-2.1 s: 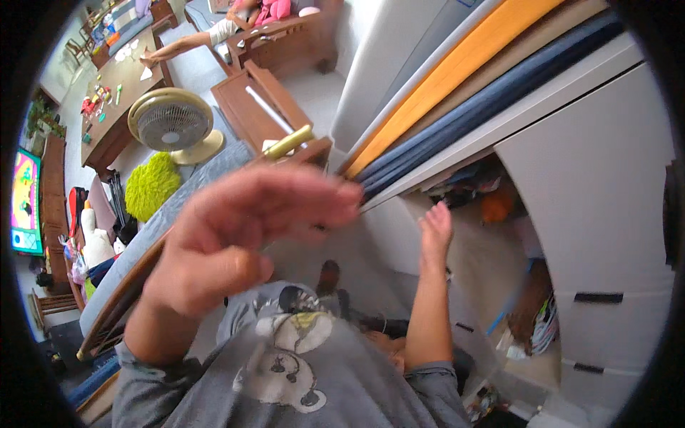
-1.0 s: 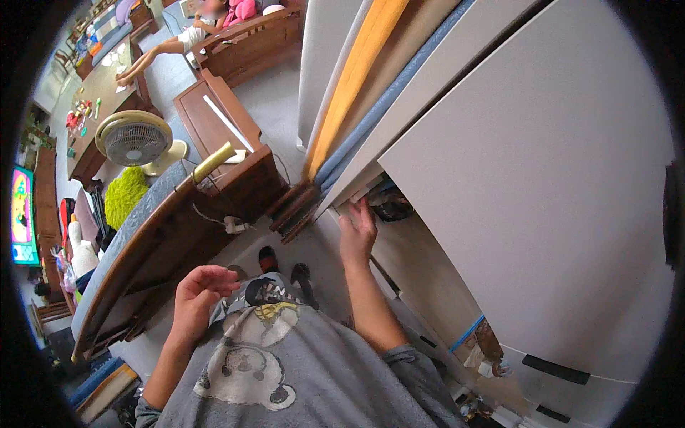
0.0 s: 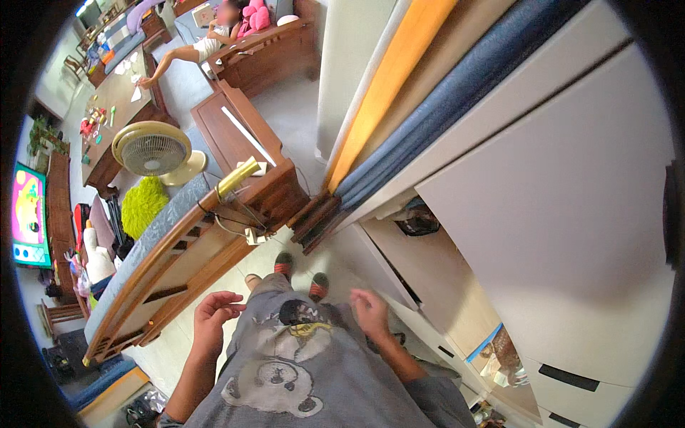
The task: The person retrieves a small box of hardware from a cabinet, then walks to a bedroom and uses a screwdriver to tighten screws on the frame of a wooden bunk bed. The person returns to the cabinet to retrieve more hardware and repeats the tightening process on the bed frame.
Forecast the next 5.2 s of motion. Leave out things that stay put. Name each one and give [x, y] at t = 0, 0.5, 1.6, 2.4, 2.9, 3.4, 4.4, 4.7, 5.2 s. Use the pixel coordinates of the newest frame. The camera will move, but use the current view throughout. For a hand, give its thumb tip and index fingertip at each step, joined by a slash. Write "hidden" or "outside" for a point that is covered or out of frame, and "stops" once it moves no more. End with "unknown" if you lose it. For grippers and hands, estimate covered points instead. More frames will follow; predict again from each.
gray padded folding recliner chair: hidden [404, 390] [404, 390] [404, 390] [418, 404] [400, 399] [364, 410] stops
light gray cabinet door with black handle: hidden hidden [464, 370] [464, 370] [464, 370] [464, 370] [449, 356] [437, 368] [433, 394]
left hand: [229, 312]/[233, 297] [195, 227]/[201, 212] [223, 206]/[222, 185] [221, 206]/[218, 183] [383, 336]/[387, 310] [404, 359]/[409, 345] [416, 342]/[403, 338] [395, 376]/[389, 374] [352, 342]/[351, 339]
right hand: [358, 298]/[354, 291] [328, 333]/[331, 330] [332, 349]/[336, 347] [315, 357]/[314, 356] [353, 354]/[369, 357] [364, 355]/[372, 358] [401, 348]/[413, 355] [386, 356]/[384, 362] [405, 400]/[404, 404]

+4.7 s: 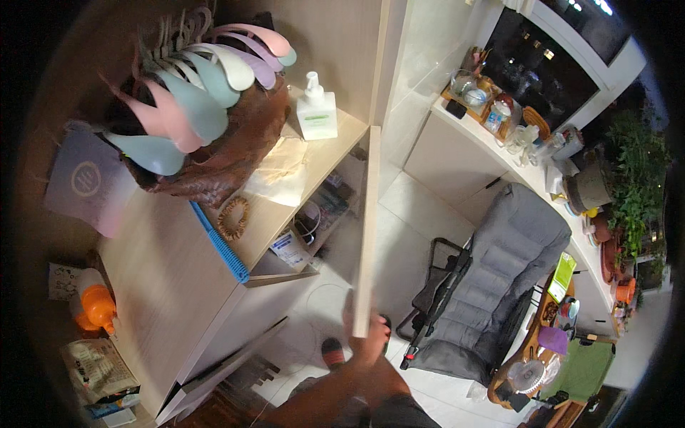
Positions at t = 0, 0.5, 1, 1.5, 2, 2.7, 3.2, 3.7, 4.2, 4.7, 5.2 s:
light gray cabinet door with black handle: [368, 227] [435, 196] [452, 189] stops
brown cardboard hardware box with hinged lid: hidden hidden hidden hidden [319, 241] [340, 266] [346, 275] [356, 271] stops
small clear zip bag with red stripe: hidden hidden hidden hidden hidden hidden hidden [341, 264] [341, 264] [348, 277] [349, 275]
left hand: [379, 310]/[380, 314] [355, 340]/[352, 339] [344, 286]/[342, 281] [327, 293]/[326, 288] [328, 281]/[330, 277] [318, 269]/[339, 258] [327, 275]/[346, 266] [325, 277]/[345, 268] [323, 278]/[344, 269] [324, 280]/[347, 271] [327, 280]/[349, 271]
right hand: [356, 313]/[371, 308] [439, 259]/[448, 256] [334, 259]/[335, 255] [288, 222]/[291, 219] [319, 229]/[323, 224] [350, 294]/[362, 261] [367, 297]/[368, 271] [407, 256]/[398, 259] [386, 275]/[391, 266] [365, 284]/[362, 281] [369, 282]/[367, 279]

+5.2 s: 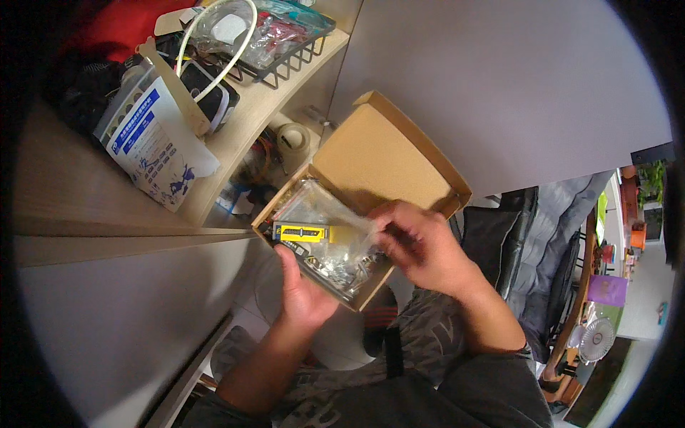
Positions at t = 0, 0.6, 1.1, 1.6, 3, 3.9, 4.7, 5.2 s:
brown cardboard hardware box with hinged lid: [345, 216] [333, 210] [332, 212] [329, 211] [326, 212] [337, 219] [356, 227] [342, 220]
small clear zip bag with red stripe: [337, 225] [319, 217] [319, 217] [319, 217] [319, 217] [325, 236] [321, 238] [317, 259]
left hand: [275, 248]/[326, 221] [270, 254]/[308, 218] [266, 254]/[310, 220] [263, 258]/[304, 220] [261, 252]/[301, 222] [286, 254]/[318, 232] [298, 262]/[332, 241] [267, 266]/[317, 235]
right hand: [385, 240]/[381, 231] [372, 266]/[374, 254] [377, 257]/[380, 252] [374, 254]/[377, 249] [413, 249]/[393, 243] [368, 249]/[361, 242] [345, 264]/[341, 253] [354, 295]/[340, 280]

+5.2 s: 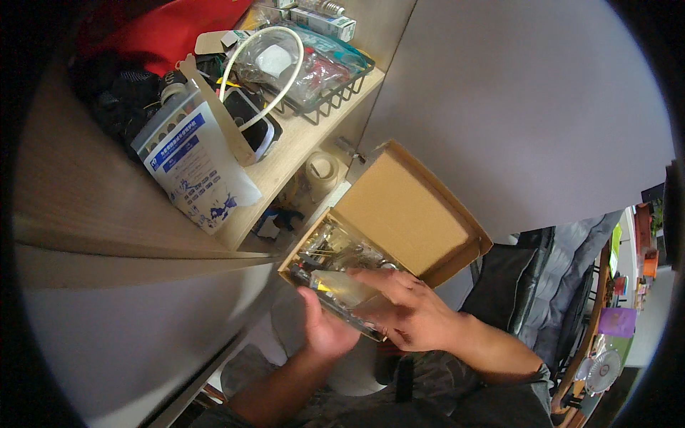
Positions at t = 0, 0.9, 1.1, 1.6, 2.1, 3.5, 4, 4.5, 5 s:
brown cardboard hardware box with hinged lid: [369, 251] [369, 255] [369, 256] [372, 258] [370, 245] [356, 258] stops
small clear zip bag with red stripe: [348, 289] [401, 235] [408, 232] [446, 213] [376, 246] [360, 285] [366, 279] [360, 281] [353, 282]
silver metal hex key: hidden [453, 246] [460, 244] [495, 236] [402, 222] hidden hidden hidden hidden
left hand: [294, 290]/[345, 264] [317, 285]/[347, 263] [329, 293]/[349, 268] [335, 296]/[349, 268] [343, 279]/[354, 260] [349, 300]/[343, 281] stops
right hand: [377, 324]/[366, 309] [453, 257]/[431, 230] [458, 255]/[438, 226] [492, 243]/[477, 216] [397, 228]/[386, 225] [358, 284]/[361, 280] [365, 282]/[369, 273] [358, 278]/[359, 270] [359, 271]/[360, 263]

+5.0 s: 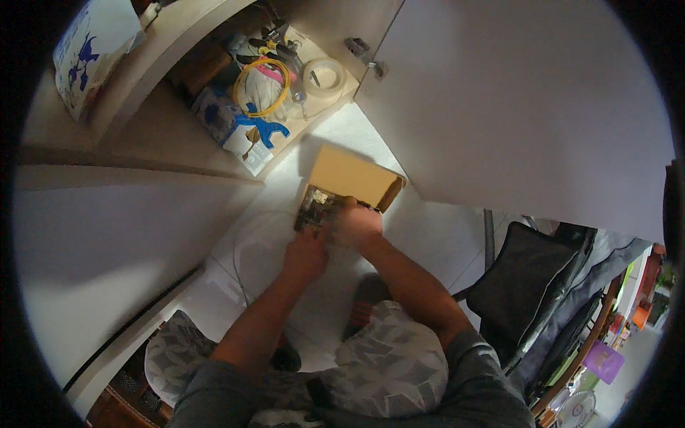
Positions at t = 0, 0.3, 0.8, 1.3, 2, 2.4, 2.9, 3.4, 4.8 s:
small clear zip bag with red stripe: [338, 229] [335, 232] [331, 234] [322, 210] [340, 237] [356, 260] [352, 250] [345, 248] [338, 244]
silver metal hex key: hidden hidden hidden hidden [310, 217] [317, 244] hidden hidden hidden
left hand: [323, 253]/[324, 226] [325, 257]/[327, 226] [322, 263]/[324, 229] [324, 264]/[326, 230] [321, 217]/[328, 216] [323, 249]/[322, 239] [318, 262]/[318, 238] stops
right hand: [347, 217]/[351, 208] [347, 215]/[350, 208] [344, 214]/[347, 208] [349, 217]/[351, 211] [334, 238]/[335, 235] [364, 264]/[357, 254] [356, 246]/[356, 213] [347, 249]/[340, 213] [340, 225]/[350, 220]

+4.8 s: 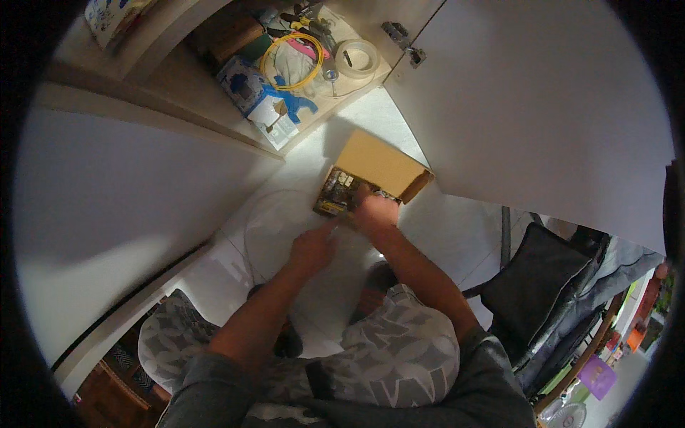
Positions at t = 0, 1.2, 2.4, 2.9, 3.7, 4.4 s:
small clear zip bag with red stripe: [353, 227] [348, 223] [389, 221] [384, 223] hidden hidden
silver metal hex key: hidden hidden [339, 206] [325, 203] [321, 208] [325, 211]
left hand: [336, 243]/[336, 219] [331, 237]/[328, 219] [352, 210]/[355, 204] [335, 210]/[335, 209] [332, 212]/[330, 214] [335, 215]/[331, 215]
right hand: [357, 208]/[367, 204] [353, 206]/[360, 203] [380, 196]/[379, 196] [374, 206]/[376, 204] [371, 210]/[374, 209] [372, 207]/[375, 204]

